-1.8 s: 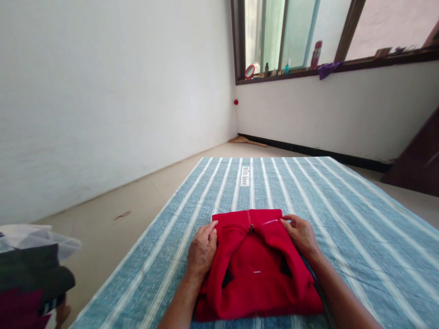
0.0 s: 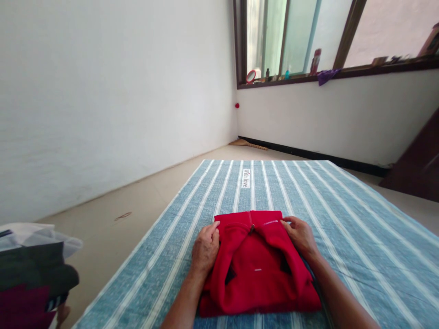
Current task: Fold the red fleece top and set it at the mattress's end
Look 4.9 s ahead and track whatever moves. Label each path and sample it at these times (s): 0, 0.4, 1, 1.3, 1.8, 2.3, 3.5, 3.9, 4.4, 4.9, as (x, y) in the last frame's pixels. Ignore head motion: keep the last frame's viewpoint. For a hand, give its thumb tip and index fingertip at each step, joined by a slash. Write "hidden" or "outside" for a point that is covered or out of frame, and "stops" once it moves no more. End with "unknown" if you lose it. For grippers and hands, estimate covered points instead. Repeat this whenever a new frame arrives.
right hand: (281, 220)/(280, 223) (283, 219)/(281, 225) (288, 233)/(288, 231) (288, 234)/(288, 233) (288, 235)/(287, 235) stops

